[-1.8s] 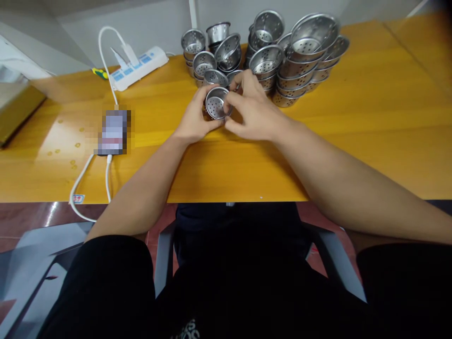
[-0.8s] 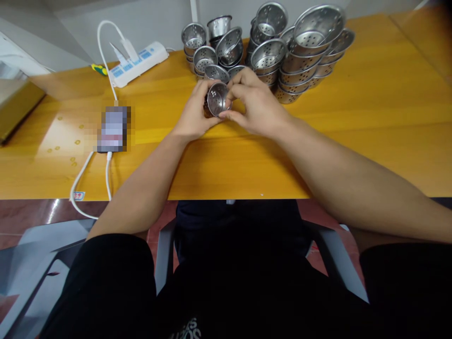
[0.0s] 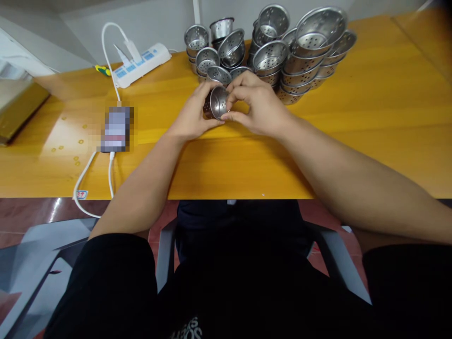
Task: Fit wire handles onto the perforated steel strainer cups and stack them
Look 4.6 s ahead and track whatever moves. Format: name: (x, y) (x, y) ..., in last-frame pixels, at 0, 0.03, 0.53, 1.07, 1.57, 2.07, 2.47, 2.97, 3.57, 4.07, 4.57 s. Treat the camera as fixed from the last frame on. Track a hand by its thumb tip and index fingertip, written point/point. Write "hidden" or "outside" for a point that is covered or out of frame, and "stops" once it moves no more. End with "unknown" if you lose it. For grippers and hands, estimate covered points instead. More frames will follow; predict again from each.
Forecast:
perforated steel strainer cup: (218, 102) (218, 102) (201, 85) (177, 96) (187, 99) (184, 98) (180, 97) stops
perforated steel strainer cup: (219, 74) (219, 74) (219, 74) (219, 74) (219, 74) (215, 79) (217, 88) (221, 87) (216, 96) (213, 92) (184, 84)
left hand: (225, 123)/(226, 90) (224, 122)/(225, 90) (217, 104)/(208, 70) (186, 107)/(173, 90) (196, 114)/(185, 93) (218, 106)/(216, 91) (224, 99)/(218, 91) (223, 109)/(217, 68) (215, 119)/(226, 79) (222, 116)/(223, 77) (194, 95)/(183, 68)
right hand: (216, 119)/(210, 105) (215, 120)/(210, 104) (228, 99)/(224, 89) (237, 126)/(245, 120) (255, 120)/(260, 116) (253, 105)/(246, 99) (235, 98)/(226, 76) (221, 112)/(217, 90) (225, 112)/(217, 98) (218, 111)/(213, 95) (238, 117)/(243, 112)

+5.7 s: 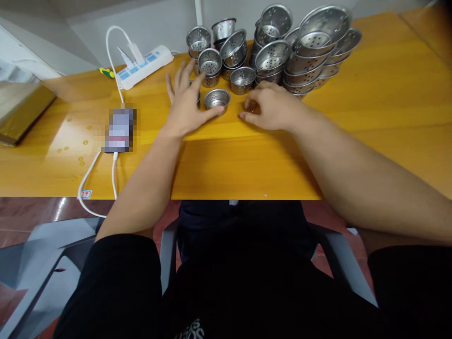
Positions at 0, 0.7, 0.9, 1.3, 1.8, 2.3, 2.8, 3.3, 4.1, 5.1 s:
perforated steel strainer cup: (217, 100) (225, 97) (225, 97) (227, 100) (190, 68) (185, 85) stops
perforated steel strainer cup: (242, 80) (242, 80) (242, 80) (242, 80) (242, 80) (242, 80) (240, 82) (238, 93) (225, 95) (223, 97)
left hand: (214, 114)/(215, 69) (222, 118)/(230, 87) (222, 117)/(230, 87) (224, 116)/(234, 89) (227, 128)/(241, 83) (192, 96)/(184, 71) (193, 93)/(182, 71) (205, 91)/(200, 49) (228, 116)/(236, 78) (232, 119)/(232, 81)
right hand: (238, 116)/(243, 112) (224, 119)/(217, 104) (223, 111)/(220, 98) (220, 112)/(230, 108) (232, 104)/(240, 101) (236, 117)/(247, 113) (233, 109)/(236, 89) (233, 103)/(234, 98) (226, 113)/(221, 106) (229, 113)/(228, 112)

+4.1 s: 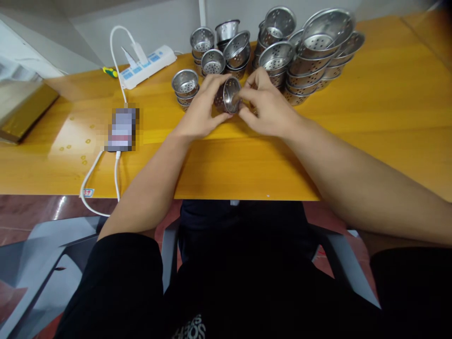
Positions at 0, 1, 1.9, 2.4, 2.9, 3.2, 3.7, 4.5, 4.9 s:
perforated steel strainer cup: (228, 95) (226, 98) (182, 73) (182, 76) (179, 75) stops
perforated steel strainer cup: (327, 32) (327, 32) (327, 32) (327, 32) (326, 27) (327, 24) (236, 89) (227, 99) (222, 96)
perforated steel strainer cup: (313, 63) (313, 63) (313, 63) (313, 63) (312, 52) (312, 45) (233, 108) (218, 106) (212, 105)
left hand: (230, 117)/(238, 79) (234, 120)/(234, 82) (191, 85)/(175, 56) (191, 85)/(174, 57) (192, 85)/(164, 46) (189, 79)/(162, 41) (247, 112)/(241, 70) (234, 118)/(234, 82) (232, 115)/(223, 82)
right hand: (228, 113)/(223, 106) (231, 113)/(230, 112) (236, 119)/(244, 115) (241, 98)/(237, 92) (286, 65)/outside (297, 52)/outside (224, 112)/(226, 64) (227, 114)/(239, 107) (235, 102)/(244, 99)

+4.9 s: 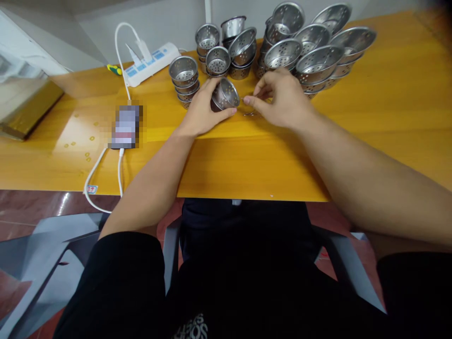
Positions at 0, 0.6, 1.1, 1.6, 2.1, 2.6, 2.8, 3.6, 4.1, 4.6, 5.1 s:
perforated steel strainer cup: (188, 104) (188, 104) (188, 104) (188, 104) (188, 104) (188, 104) (188, 104) (188, 104) (188, 104) (181, 102) (175, 100)
perforated steel strainer cup: (226, 94) (228, 77) (172, 49) (180, 56) (176, 58) (176, 58) (176, 58) (176, 58) (176, 58) (166, 64) (161, 67)
perforated steel strainer cup: (216, 103) (226, 98) (231, 97) (232, 98) (234, 94) (226, 96) (229, 99) (194, 46) (176, 45) (165, 45) (153, 45)
left hand: (236, 113)/(227, 80) (241, 91)/(229, 62) (185, 65)/(155, 32) (188, 72)/(170, 42) (211, 78)/(207, 34) (229, 118)/(234, 79) (230, 121)/(239, 86) (238, 112)/(238, 68) (172, 74)/(153, 29) unknown
right hand: (239, 100)/(248, 97) (227, 119)/(232, 97) (228, 120)/(238, 107) (230, 120)/(241, 108) (230, 115)/(240, 104) (234, 121)/(236, 110) (233, 121)/(241, 113) (246, 107)/(250, 101) (238, 118)/(243, 114) (235, 120)/(241, 115) (245, 113)/(246, 104)

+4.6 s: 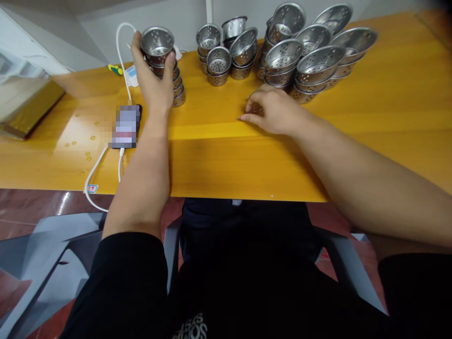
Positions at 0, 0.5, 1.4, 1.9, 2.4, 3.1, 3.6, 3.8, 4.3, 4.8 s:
perforated steel strainer cup: (167, 44) (155, 44) stops
perforated steel strainer cup: (283, 55) (283, 55) (275, 43) (230, 87) (230, 96) (230, 98) (231, 89) (230, 87) (221, 86) (223, 88)
perforated steel strainer cup: (280, 77) (275, 73) (262, 61) (219, 98) (219, 102) (217, 105) (216, 100) (216, 99) (238, 92) (238, 92)
right hand: (236, 120)/(242, 114) (246, 113)/(247, 104) (267, 81)/(259, 79) (233, 117)/(225, 97) (234, 112)/(243, 107) (236, 106)/(240, 101) (246, 113)/(247, 101) (237, 107)/(236, 93) (236, 101)/(239, 102) (232, 110)/(223, 94)

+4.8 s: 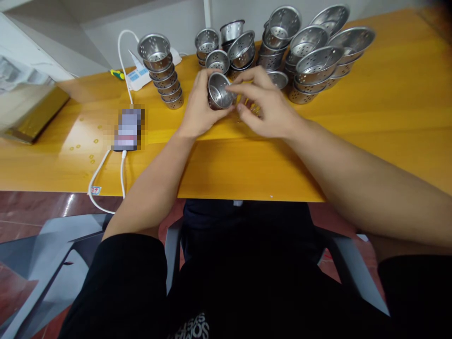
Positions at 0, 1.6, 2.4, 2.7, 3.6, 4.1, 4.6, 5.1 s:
perforated steel strainer cup: (220, 90) (211, 82) (219, 91) (223, 90) stops
perforated steel strainer cup: (278, 80) (278, 80) (278, 80) (268, 83) (229, 91) (228, 91) (226, 93) (208, 74)
left hand: (232, 108)/(223, 75) (232, 137)/(248, 77) (225, 105)/(217, 77) (226, 111)/(207, 67) (231, 113)/(241, 68) (224, 111)/(243, 66) (231, 113)/(244, 72) (221, 88)/(206, 54)
right hand: (230, 112)/(221, 96) (229, 123)/(224, 97) (228, 123)/(223, 89) (255, 97)/(262, 68) (228, 123)/(219, 101) (232, 107)/(227, 101) (229, 109)/(226, 100) (241, 105)/(248, 106)

